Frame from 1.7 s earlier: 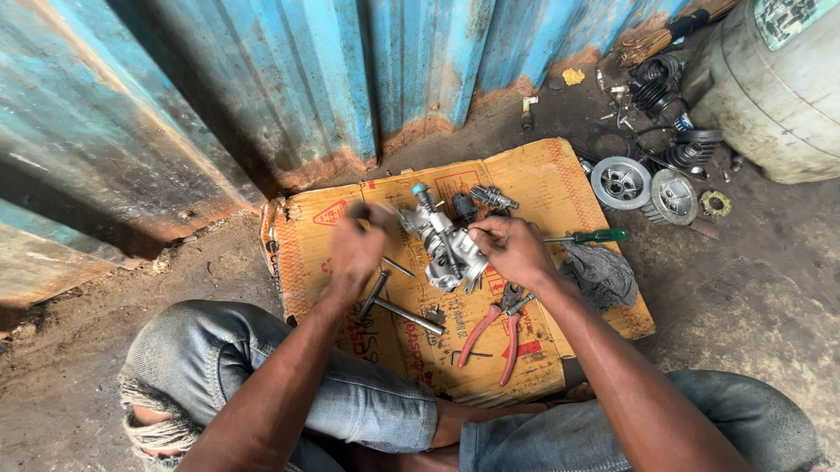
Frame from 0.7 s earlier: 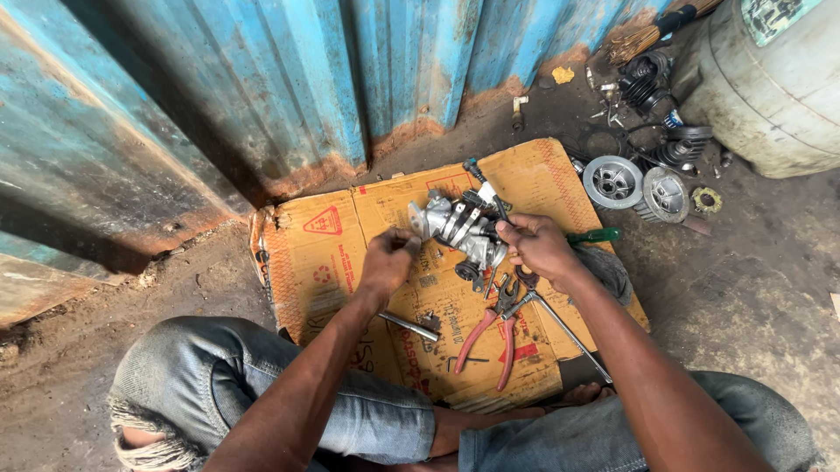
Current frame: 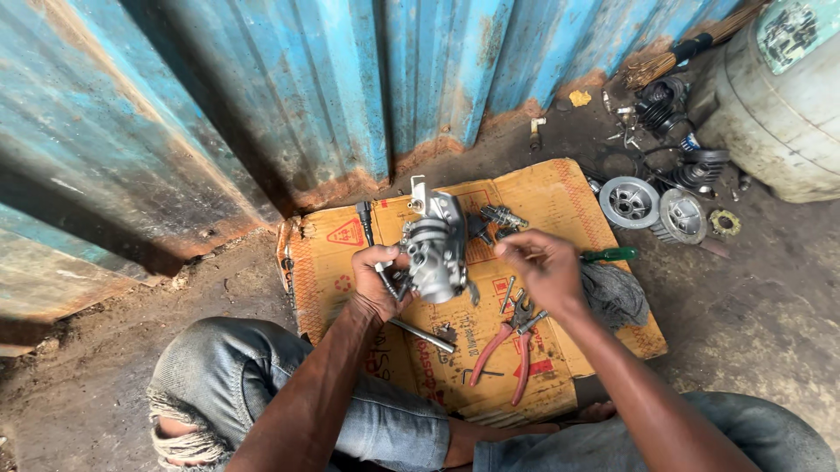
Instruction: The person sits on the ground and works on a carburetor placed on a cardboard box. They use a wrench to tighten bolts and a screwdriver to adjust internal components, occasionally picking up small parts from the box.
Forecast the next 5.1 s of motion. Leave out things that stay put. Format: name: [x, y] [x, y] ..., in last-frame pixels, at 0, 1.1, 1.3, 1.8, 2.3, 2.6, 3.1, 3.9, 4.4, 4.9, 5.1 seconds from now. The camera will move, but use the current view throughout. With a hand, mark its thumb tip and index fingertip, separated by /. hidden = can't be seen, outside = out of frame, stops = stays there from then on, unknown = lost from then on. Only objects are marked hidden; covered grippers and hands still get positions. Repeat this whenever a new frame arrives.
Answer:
silver carburetor body: [434, 249] [385, 240] [391, 239] [434, 260] [449, 278] stops
black plastic sensor with connector: [505, 233] [505, 233] [505, 233] [505, 233] [505, 233] [505, 233] [518, 235] [471, 260] [462, 266] stops
left hand: [391, 246]/[421, 251] [357, 210]/[378, 216] [363, 209]/[387, 217] [408, 235]/[431, 241] [429, 255]/[446, 264] [438, 259]/[448, 270] [448, 277]/[450, 270] [448, 276]/[448, 270] [451, 275]/[449, 268] [452, 269]/[455, 273] [457, 257]/[458, 266]
right hand: [497, 250]/[498, 246] [467, 278]/[453, 278] [449, 297]/[442, 294] [489, 295]/[481, 293] [514, 262]/[511, 256] [498, 287]/[490, 277] [518, 255]/[529, 227] [473, 272]/[470, 238] [474, 288]/[461, 253] [472, 286]/[466, 260] [479, 292]/[468, 268]

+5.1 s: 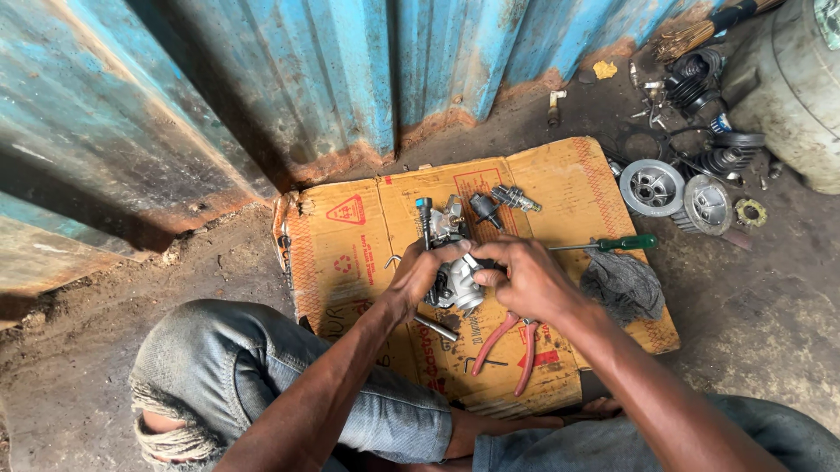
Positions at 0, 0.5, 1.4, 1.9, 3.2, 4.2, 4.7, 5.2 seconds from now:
black plastic sensor with connector: [476, 261] [479, 263] [496, 269] [499, 273] [497, 267] [507, 267] [501, 272] [498, 272]
left hand: [464, 243]/[464, 252] [470, 243]/[463, 256] [486, 257]/[447, 246] [487, 257]/[468, 260] [489, 256]/[467, 255] [493, 257]/[461, 256] [487, 258]/[466, 257] [480, 262]/[460, 257]

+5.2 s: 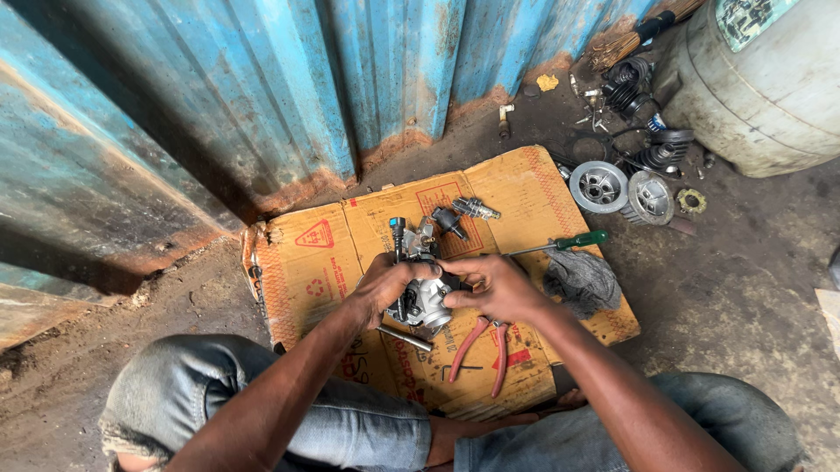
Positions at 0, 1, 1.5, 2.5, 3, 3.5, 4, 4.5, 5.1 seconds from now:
silver carburetor body: [423, 282] [412, 274] [424, 270] [419, 262] [420, 262] [419, 263] [420, 262] [416, 262] [410, 262]
black plastic sensor with connector: [453, 281] [438, 275] [442, 294] [442, 282] [437, 279] stops
small silver screw: hidden hidden [457, 264] [440, 269] hidden hidden hidden hidden hidden
left hand: [436, 274]/[421, 270] [416, 263]/[415, 262] [423, 280]/[415, 246] [424, 272]/[408, 239] [425, 271]/[406, 241] [425, 268]/[409, 242] [427, 269]/[412, 244] [423, 267]/[411, 243] [415, 264]/[391, 241]
right hand: [449, 301]/[442, 268] [474, 268]/[472, 264] [467, 262]/[461, 258] [446, 275]/[443, 268] [442, 272]/[452, 266] [441, 265]/[451, 265] [443, 269]/[450, 266] [437, 263]/[450, 267] [480, 266]/[474, 255]

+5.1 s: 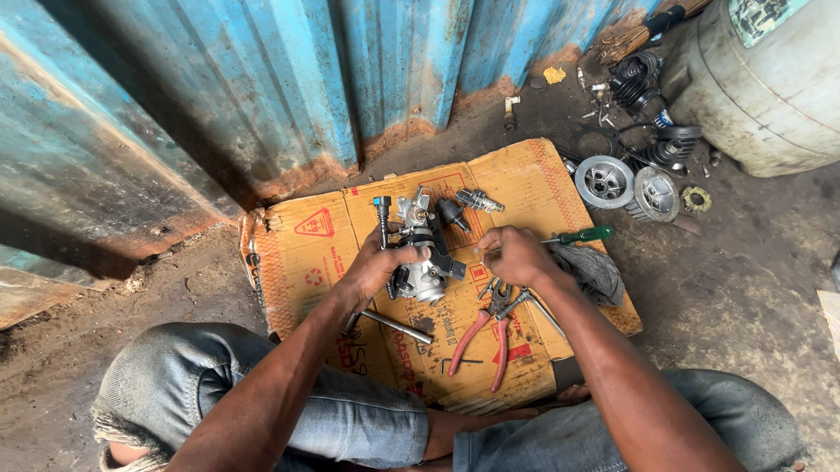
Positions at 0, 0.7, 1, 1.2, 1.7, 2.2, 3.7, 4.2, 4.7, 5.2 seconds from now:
black plastic sensor with connector: [446, 265] [448, 280] [451, 280] [453, 283] [450, 279] [443, 267] [446, 260] [444, 263] [415, 253] [419, 255]
green-handled screwdriver: [563, 237] [563, 237] [563, 237] [563, 237] [563, 237] [563, 237] [563, 237] [563, 236] [515, 244] [499, 236]
left hand: [424, 255]/[399, 231] [429, 265]/[417, 237] [433, 266]/[419, 239] [434, 269]/[418, 238] [430, 266]/[415, 238] [420, 257]/[399, 240] [423, 249]/[409, 240] [421, 249]/[397, 233] [387, 226]/[377, 228] [385, 213]/[338, 178]
right hand: [488, 259]/[482, 248] [486, 290]/[482, 276] [463, 267]/[459, 257] [454, 271]/[451, 264] [482, 256]/[479, 251] [508, 280]/[517, 274] [461, 238]/[459, 234] [543, 238]/[531, 236] [503, 216]/[496, 210] [511, 194]/[503, 197]

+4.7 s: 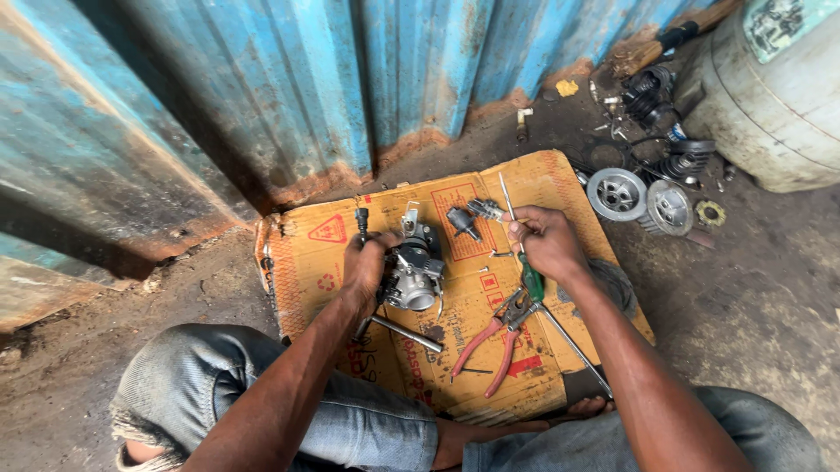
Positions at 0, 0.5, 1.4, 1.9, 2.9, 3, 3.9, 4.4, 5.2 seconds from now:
silver carburetor body: [413, 266] [423, 268] [423, 268] [423, 268] [423, 268] [423, 268] [445, 259] stops
black plastic sensor with connector: [423, 261] [427, 263] [427, 263] [427, 263] [427, 263] [427, 263] [453, 272] stops
green-handled screwdriver: [522, 254] [507, 247] [510, 225] [497, 229] [513, 186] [561, 173] [541, 193] [519, 202] [503, 206]
left hand: [396, 234]/[385, 235] [395, 221]/[349, 186] [497, 256]/[516, 229] [472, 250]/[494, 228] [459, 230]/[454, 180] [429, 247]/[409, 190] [439, 292]/[457, 259] [437, 295]/[451, 266] [440, 295]/[452, 265]
right hand: [511, 226]/[504, 220] [519, 204]/[511, 207] [565, 196]/[566, 196] [526, 231]/[534, 227] [543, 211]/[537, 214] [556, 197]/[549, 197] [505, 218]/[536, 177] [488, 227]/[515, 188] [469, 234]/[478, 220]

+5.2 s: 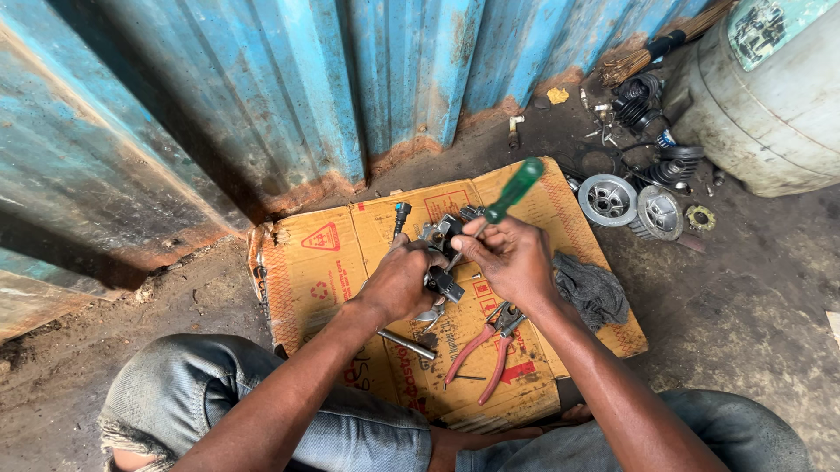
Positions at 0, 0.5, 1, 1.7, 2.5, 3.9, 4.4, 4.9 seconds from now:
right hand: [460, 243]/[469, 229] [457, 249]/[459, 226] [457, 244]/[461, 225] [456, 252]/[461, 223] [455, 255]/[466, 234] [458, 260]/[460, 242] [454, 259]/[452, 238] [455, 266]/[448, 250]

